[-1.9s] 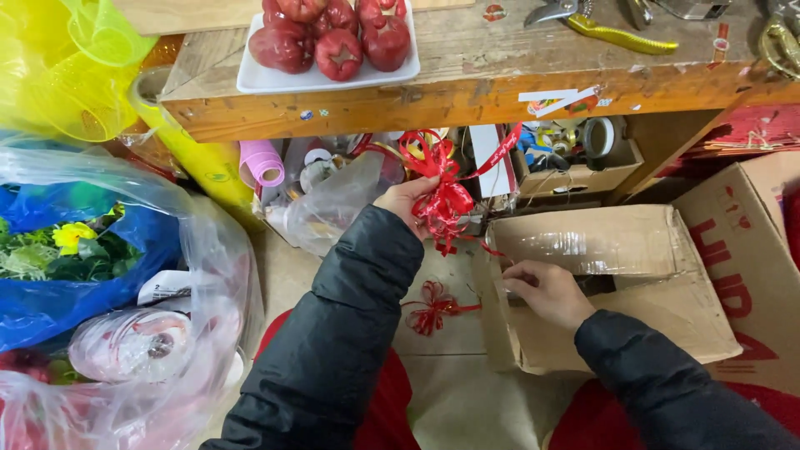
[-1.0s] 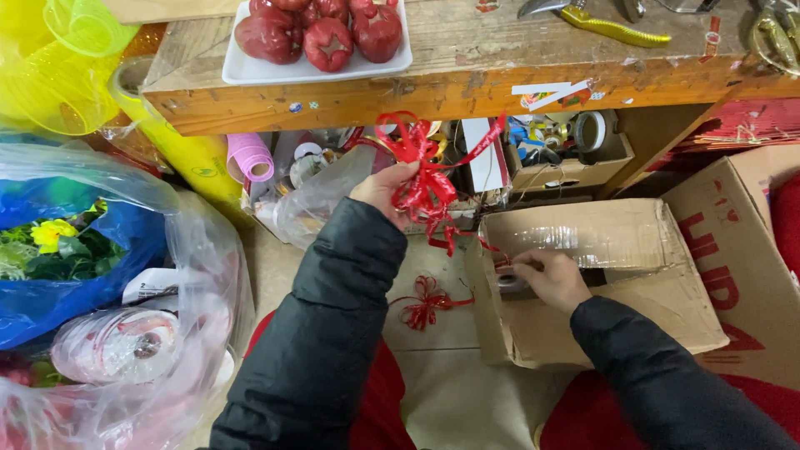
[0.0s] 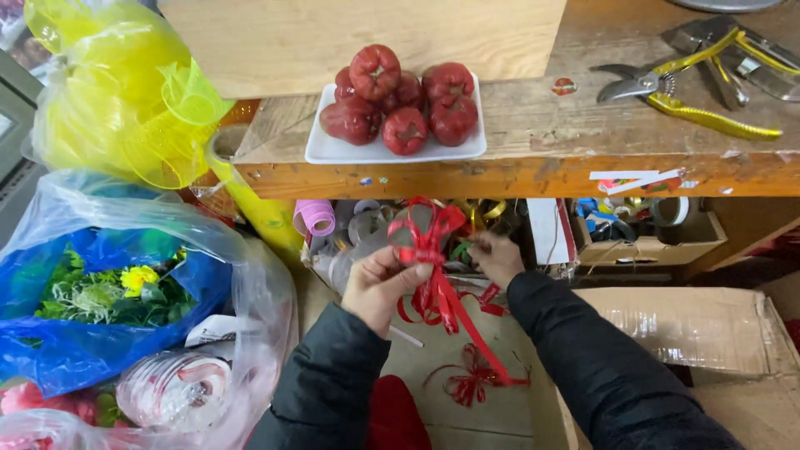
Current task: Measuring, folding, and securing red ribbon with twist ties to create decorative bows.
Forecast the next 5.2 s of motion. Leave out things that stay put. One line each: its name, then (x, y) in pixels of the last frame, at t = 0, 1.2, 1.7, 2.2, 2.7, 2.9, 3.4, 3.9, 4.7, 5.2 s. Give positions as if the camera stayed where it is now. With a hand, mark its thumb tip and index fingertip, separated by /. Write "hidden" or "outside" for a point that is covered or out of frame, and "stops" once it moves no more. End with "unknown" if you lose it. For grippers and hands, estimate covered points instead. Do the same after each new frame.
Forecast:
red ribbon bow: (431, 260) (511, 266) (494, 257) (464, 243) (443, 236) (435, 234) (449, 233) (460, 238) (433, 231) (436, 229)
yellow-handled pruning shears: (660, 85) (660, 85) (660, 85) (660, 85) (656, 85) (657, 73) (555, 387) (559, 344) (590, 283) (620, 301)
gold twist tie: hidden (591, 269) (505, 249) (469, 231) (450, 224) (439, 222) hidden hidden (545, 231) hidden
left hand: (435, 266)/(426, 260) (506, 275)/(510, 269) (491, 265)/(496, 256) (461, 249)/(462, 245) (439, 246)/(440, 237) (431, 242)/(431, 232) (443, 239)/(444, 230) (452, 246)/(452, 236) (428, 232)/(427, 230) (430, 231)/(429, 228)
right hand: (472, 247)/(472, 242) (615, 371)/(594, 345) (608, 330)/(593, 296) (676, 129)/(682, 69) (671, 119)/(696, 64) (683, 109)/(710, 64) outside/(551, 428) (562, 396)/(549, 374) (596, 347)/(570, 306) (614, 348)/(597, 306)

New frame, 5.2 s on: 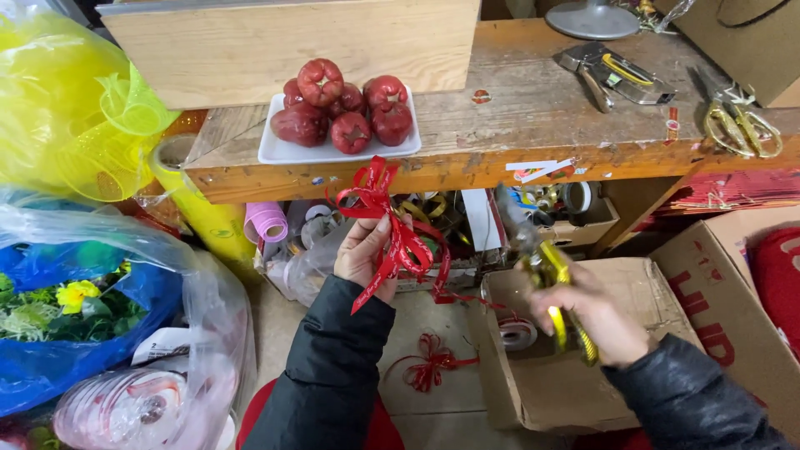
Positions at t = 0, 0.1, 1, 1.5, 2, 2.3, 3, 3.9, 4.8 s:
red ribbon bow: (389, 217) (390, 218) (459, 246) (475, 264) (482, 268) (483, 264) (504, 273) (506, 272) (504, 283)
yellow-handled pruning shears: (539, 259) (546, 211) (559, 108) stops
gold twist tie: hidden hidden hidden (530, 252) (531, 261) (516, 261) hidden (514, 263) (516, 269)
left hand: (384, 219)/(382, 217) (386, 222)/(386, 220) (460, 247)/(457, 244) (478, 266)/(471, 265) (488, 267)/(475, 256) (487, 267)/(463, 254) (502, 272)/(489, 263) (506, 264)/(502, 253) (500, 264)/(497, 259)
right hand: (537, 296)/(524, 269) (530, 244)/(548, 210) (526, 252)/(515, 255) (568, 262)/(569, 258) (567, 263)/(564, 261) (572, 263)/(568, 260) (524, 284)/(521, 271) (540, 263)/(532, 259) (532, 293)/(521, 289)

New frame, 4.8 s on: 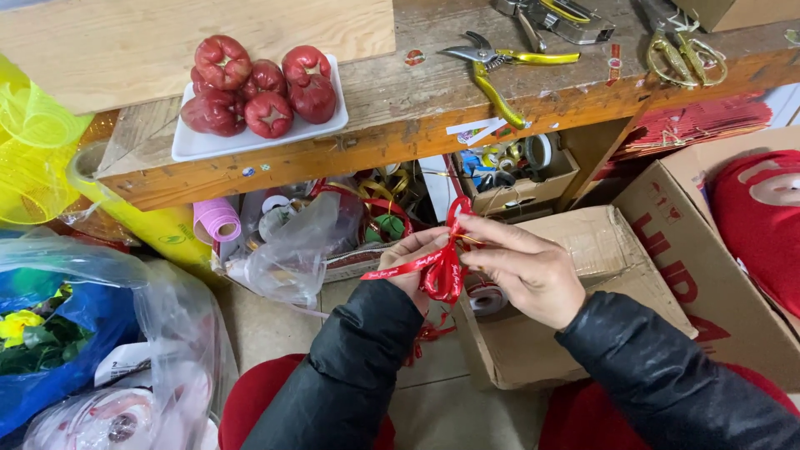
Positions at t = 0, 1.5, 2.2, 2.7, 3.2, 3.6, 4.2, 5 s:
red ribbon bow: (448, 254) (481, 269) (486, 238) (474, 260) (482, 262) stops
gold twist tie: (459, 238) hidden hidden (485, 258) (487, 260) (485, 262) (487, 259) (501, 245)
left hand: (447, 234)/(446, 229) (483, 253)/(477, 238) (491, 266)/(490, 260) (472, 258)/(464, 244) (479, 263)/(476, 253) (478, 261)/(473, 250) (482, 267)/(480, 259) (479, 264)/(473, 254)
right hand: (469, 261)/(456, 259) (489, 231)/(480, 226) (489, 247)/(504, 262) (483, 266)/(480, 254) (494, 253)/(489, 253) (492, 253)/(488, 250) (491, 260)/(495, 267) (492, 262)/(490, 259)

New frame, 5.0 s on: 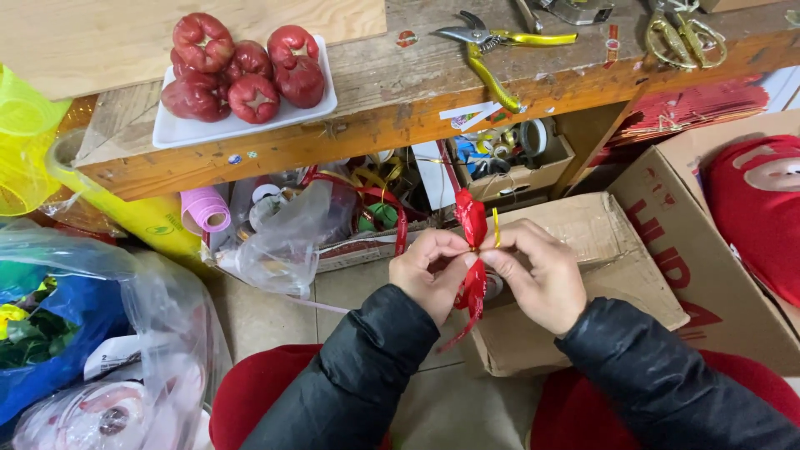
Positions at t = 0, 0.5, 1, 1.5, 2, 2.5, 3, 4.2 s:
red ribbon bow: (472, 252) (475, 253) (468, 261) (441, 242) (421, 231) (447, 235) (492, 256) (475, 255)
gold twist tie: (492, 234) (485, 269) (469, 258) (455, 249) (434, 230) hidden hidden hidden
left hand: (470, 253)/(465, 243) (476, 256)/(469, 245) (467, 262)/(466, 248) (435, 244)/(429, 233) (408, 222)/(408, 212) (453, 239)/(446, 221) (493, 267)/(493, 251) (468, 237)/(457, 232)
right hand: (483, 251)/(481, 248) (501, 238)/(499, 252) (480, 257)/(476, 252) (487, 176)/(488, 186) (450, 79)/(449, 75) (461, 266)/(453, 232) (499, 233)/(491, 224) (481, 258)/(480, 231)

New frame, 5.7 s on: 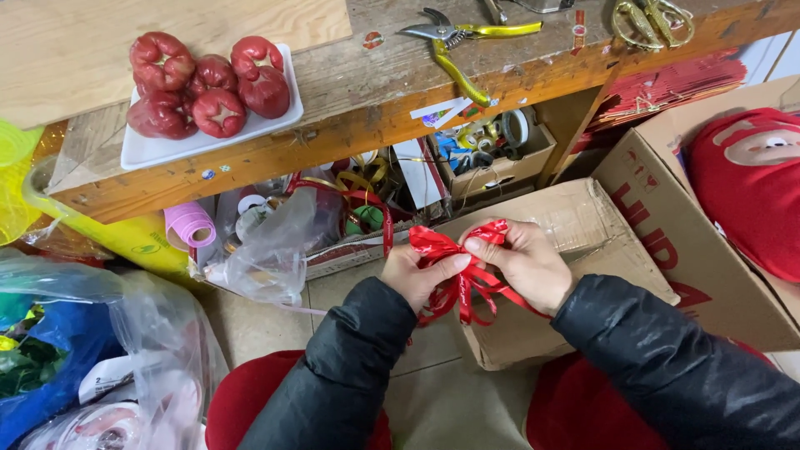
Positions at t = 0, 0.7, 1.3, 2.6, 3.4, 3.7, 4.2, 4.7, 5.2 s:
red ribbon bow: (464, 261) (457, 255) (460, 252) (464, 253) (464, 261) (456, 259) (464, 251) (489, 213) (507, 201)
left hand: (471, 257)/(459, 250) (461, 240)/(450, 240) (458, 251)/(446, 239) (462, 257)/(435, 232) (466, 251)/(451, 243) (459, 249)/(444, 235) (459, 258)/(449, 241) (451, 286)/(451, 269) (461, 291)/(452, 278)
right hand: (460, 240)/(459, 239) (469, 227)/(469, 226) (465, 245)/(461, 226) (467, 237)/(478, 213) (463, 235)/(466, 222) (459, 262)/(458, 214) (472, 241)/(473, 201) (506, 205)/(511, 172) (529, 187)/(537, 163)

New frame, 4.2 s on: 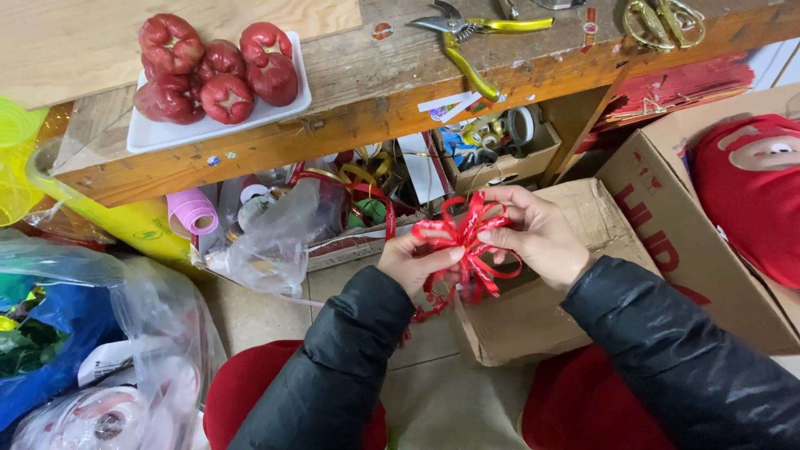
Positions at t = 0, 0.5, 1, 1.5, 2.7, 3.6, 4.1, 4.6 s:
red ribbon bow: (468, 245) (494, 208) (512, 197) (470, 225) (394, 220) (402, 213) (387, 213) (408, 223)
gold-handled scissors: (660, 18) (660, 18) (660, 18) (660, 18) (640, 5) (484, 274) (464, 300) (452, 305)
left hand: (463, 252)/(452, 235) (454, 280)/(453, 264) (464, 285)/(455, 272) (456, 264)/(461, 252) (399, 240)/(390, 188) (410, 242)/(390, 183) (414, 245)/(391, 180) (429, 254)/(412, 188)
right hand: (476, 235)/(479, 196) (511, 200)/(517, 168) (534, 183)/(543, 160) (503, 200)/(511, 175) (638, 31)/(677, 28) (536, 304)/(502, 284) (509, 315)/(491, 309) (491, 315)/(481, 315)

